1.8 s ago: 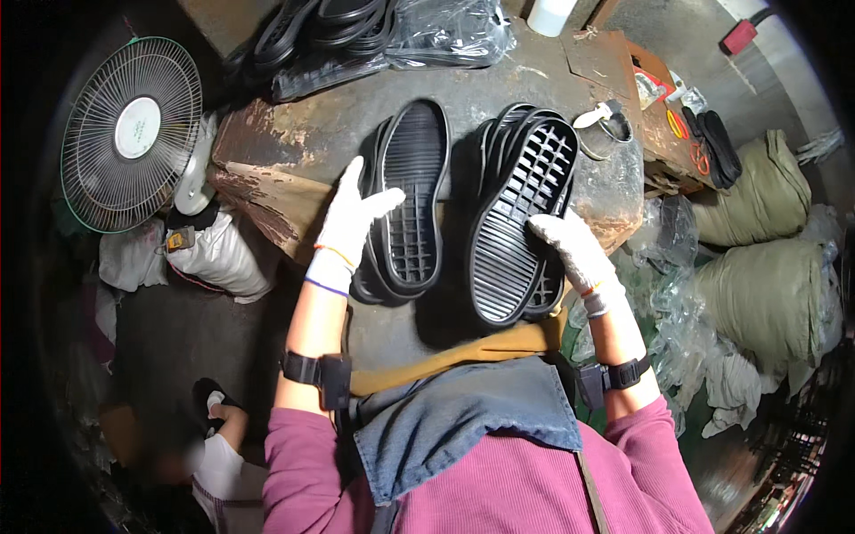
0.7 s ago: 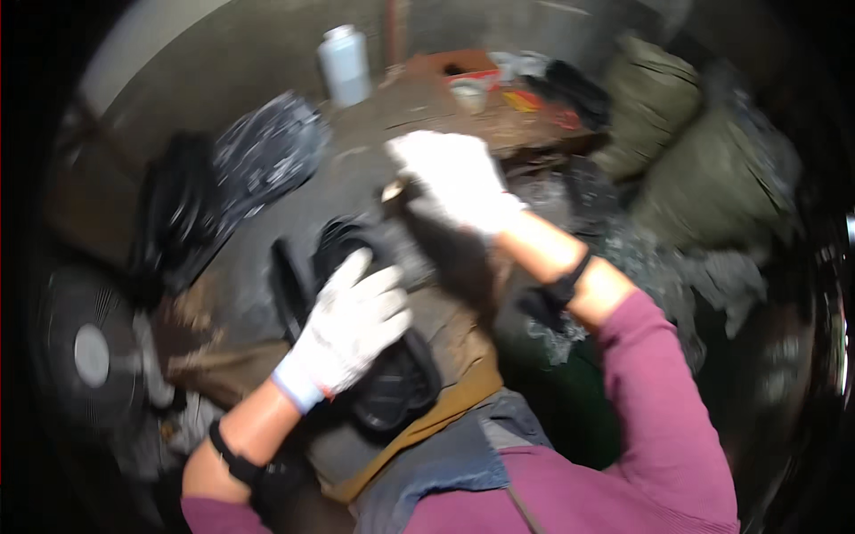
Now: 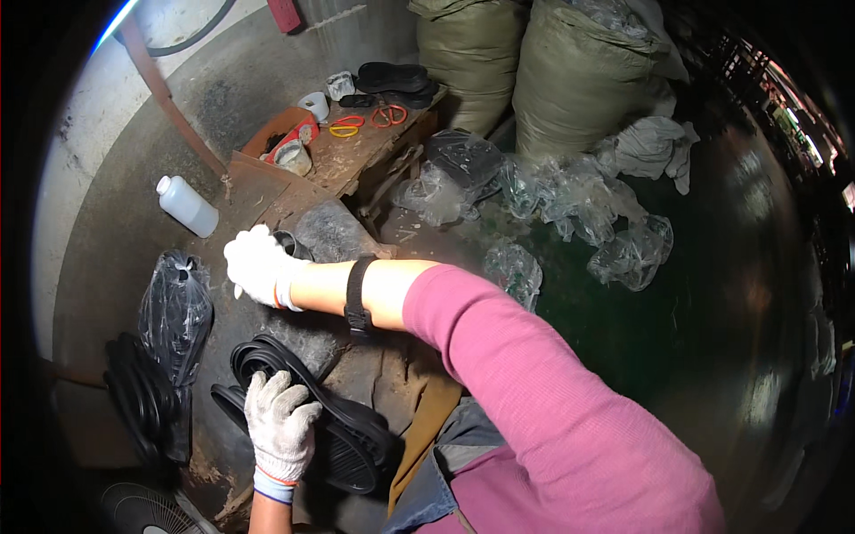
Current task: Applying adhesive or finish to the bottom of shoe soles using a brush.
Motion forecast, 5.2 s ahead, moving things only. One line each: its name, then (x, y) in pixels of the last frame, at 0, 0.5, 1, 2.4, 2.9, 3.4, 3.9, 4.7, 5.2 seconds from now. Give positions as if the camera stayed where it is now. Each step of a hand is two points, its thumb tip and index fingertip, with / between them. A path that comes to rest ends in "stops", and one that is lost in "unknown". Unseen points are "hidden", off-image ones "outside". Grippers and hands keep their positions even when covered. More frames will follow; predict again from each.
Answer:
small adhesive brush: (240, 283) (257, 221) (277, 243) (205, 283) (205, 391) (279, 498) (208, 428) (203, 448) (242, 487)
black rubber shoe sole: (314, 407) (226, 483) (209, 448) (210, 504) (241, 510) (206, 513) (216, 520) outside outside
left hand: (309, 419)/(314, 413) (257, 439)/(262, 432) (214, 440)/(211, 428) (234, 469)/(248, 429) (243, 471)/(275, 430) (217, 479)/(224, 443) (236, 493)/(250, 464) (247, 502)/(261, 468) (281, 510)/(274, 463)
right hand: (238, 292)/(245, 273) (259, 210)/(262, 213) (284, 248)/(289, 238) (239, 287)/(238, 286) (215, 372)/(204, 362) (297, 493)/(283, 487) (218, 418)/(207, 407) (223, 439)/(206, 434) (269, 484)/(244, 481)

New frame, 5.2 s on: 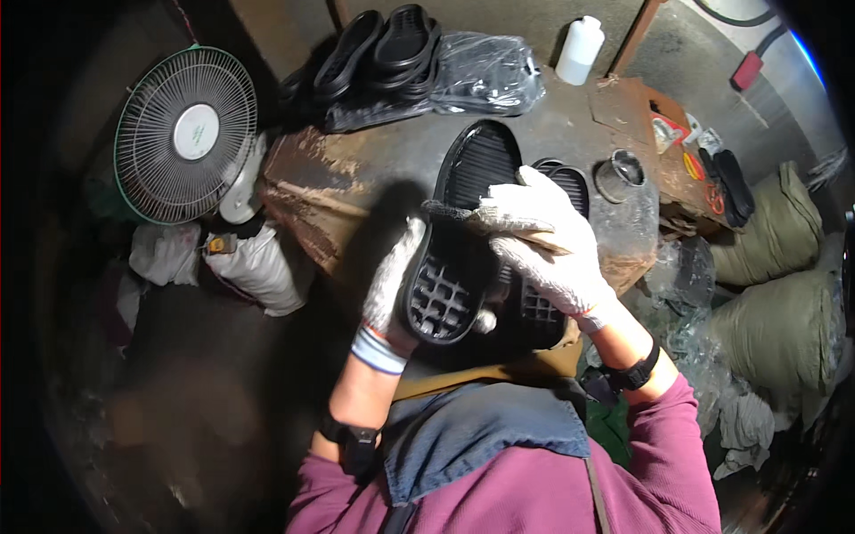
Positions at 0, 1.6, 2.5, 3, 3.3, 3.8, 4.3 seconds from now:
small adhesive brush: (489, 222) (547, 174) (627, 164) (660, 171) (669, 147) (570, 143) (515, 276)
black rubber shoe sole: (460, 234) (306, 316) (279, 365) stops
black rubber shoe sole: hidden hidden (460, 225) (456, 172) (511, 172) (522, 228) (500, 192)
left hand: (456, 274)/(485, 241) (288, 358)/(311, 324) (430, 253)/(416, 230) (383, 197)/(477, 180) (455, 171)/(527, 166) (464, 209)/(525, 224) (450, 194)/(498, 194)
right hand: (491, 250)/(480, 220) (573, 177)/(562, 162) (626, 169)/(628, 166) (678, 176)/(670, 170) (668, 169)/(663, 161) (584, 148)/(583, 132) (530, 285)/(524, 263)

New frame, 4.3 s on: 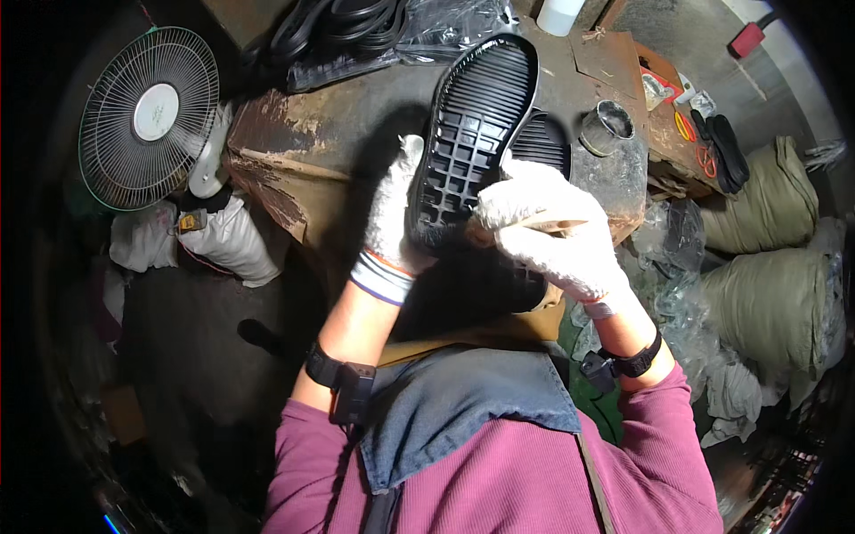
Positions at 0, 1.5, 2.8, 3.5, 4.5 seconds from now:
small adhesive brush: (484, 232) (548, 91) (463, 251) (520, 121) (665, 127)
black rubber shoe sole: (470, 140) (459, 187) (401, 124) (366, 274) (270, 300)
left hand: (414, 144)/(468, 142) (390, 180)/(467, 181) (356, 156)/(411, 147) (357, 272)/(404, 251) (491, 238)/(474, 225)
right hand: (501, 243)/(494, 217) (543, 101)/(543, 84) (484, 267)/(469, 248) (547, 123)/(535, 110) (684, 141)/(679, 126)

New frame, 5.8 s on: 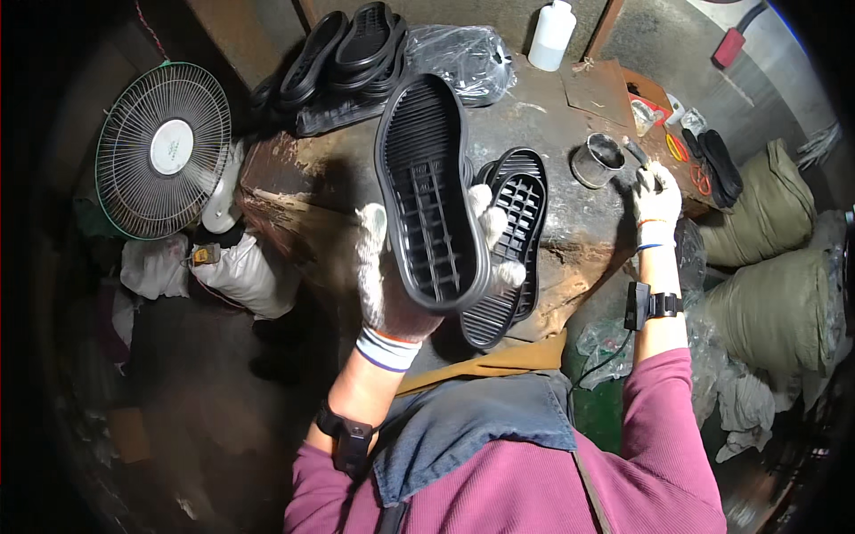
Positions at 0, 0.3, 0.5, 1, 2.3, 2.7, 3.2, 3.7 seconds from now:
small adhesive brush: (643, 158) (587, 115) (549, 116) (475, 213) (526, 148) (528, 152) (479, 162) (432, 306)
black rubber shoe sole: (430, 194) (455, 194) (481, 213) (464, 213) (457, 247) (448, 246) (451, 249) (417, 219)
left hand: (375, 212)/(452, 197) (408, 196)/(485, 189) (426, 214)/(493, 209) (406, 216)/(465, 208) (401, 239)/(471, 253) (393, 239)/(464, 237) (399, 237)/(471, 231) (369, 227)/(428, 210)
right hand: (655, 172)/(652, 165) (586, 131)/(589, 117) (571, 122)/(564, 109) (489, 215)/(482, 198) (520, 152)/(521, 143) (523, 161)/(524, 148) (490, 184)/(484, 167) (449, 320)/(434, 302)

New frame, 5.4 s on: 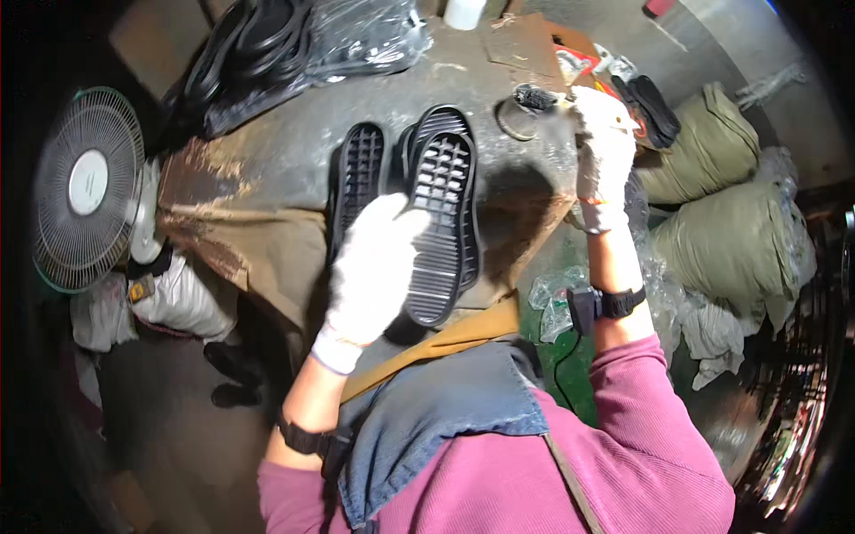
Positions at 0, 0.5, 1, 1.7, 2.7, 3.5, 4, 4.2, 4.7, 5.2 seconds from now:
small adhesive brush: (564, 101) (541, 98) (554, 104) (542, 83) (463, 253) (498, 127) (498, 117) (454, 147) (438, 177) (418, 277)
black rubber shoe sole: (438, 227) (467, 215) (549, 84) (484, 153) (422, 150) (462, 199) (455, 209) (444, 221) (433, 200) (350, 169)
left hand: (403, 245)/(418, 214) (436, 244)/(450, 234) (401, 119)/(413, 84) (369, 158)/(462, 156) (353, 143)/(420, 146) (381, 190)/(442, 213) (369, 193)/(450, 200) (368, 197)/(445, 204) (367, 192)/(435, 183) (277, 165)/(382, 145)
right hand: (582, 116)/(575, 98) (534, 102)/(539, 100) (568, 104)/(559, 93) (539, 101)/(543, 85) (480, 256)/(473, 230) (489, 133)/(486, 123) (491, 126)/(488, 113) (452, 166)/(446, 147) (445, 195)/(435, 177) (442, 294)/(423, 277)

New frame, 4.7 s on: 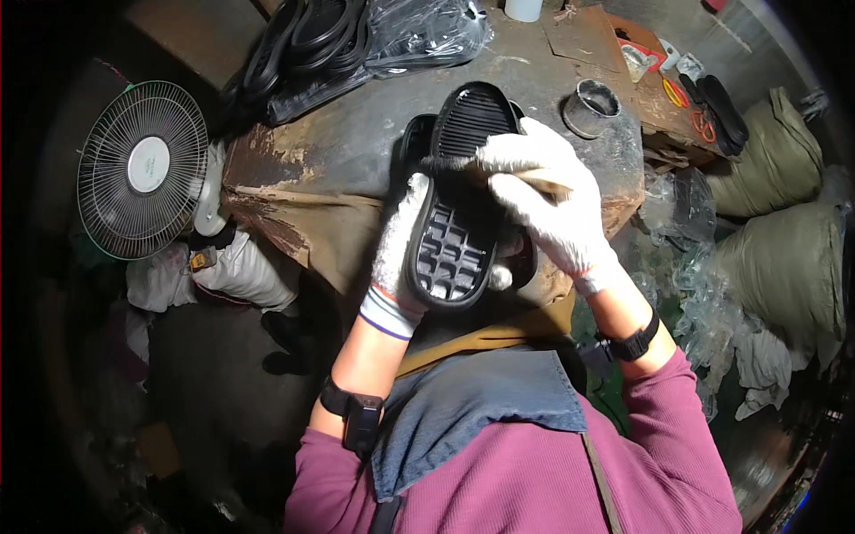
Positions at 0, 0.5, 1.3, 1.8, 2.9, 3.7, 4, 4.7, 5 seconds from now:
small adhesive brush: (489, 171) (464, 268) (467, 103) (512, 99) (606, 93) (656, 105) (588, 73) (477, 217) (495, 239)
black rubber shoe sole: (461, 196) (396, 150) (396, 213) (284, 342) hidden hidden hidden hidden hidden
black rubber shoe sole: (414, 160) (414, 160) (414, 160) (414, 160) (411, 195) (421, 128) (486, 172) (451, 149) (447, 144)
left hand: (421, 182)/(488, 176) (332, 153)/(436, 136) (372, 218)/(414, 214) (267, 361)/(292, 320) (416, 173)/(415, 176) (363, 133)/(459, 114) (434, 158)/(505, 161) (400, 150)/(467, 141) (400, 151)/(460, 162)
right hand: (495, 188)/(486, 170) (486, 287)/(468, 269) (471, 104)/(473, 90) (563, 102)/(540, 82) (604, 91)/(606, 91) (668, 114)/(665, 107) (618, 85)/(605, 68) (491, 218)/(486, 202) (503, 242)/(500, 223)

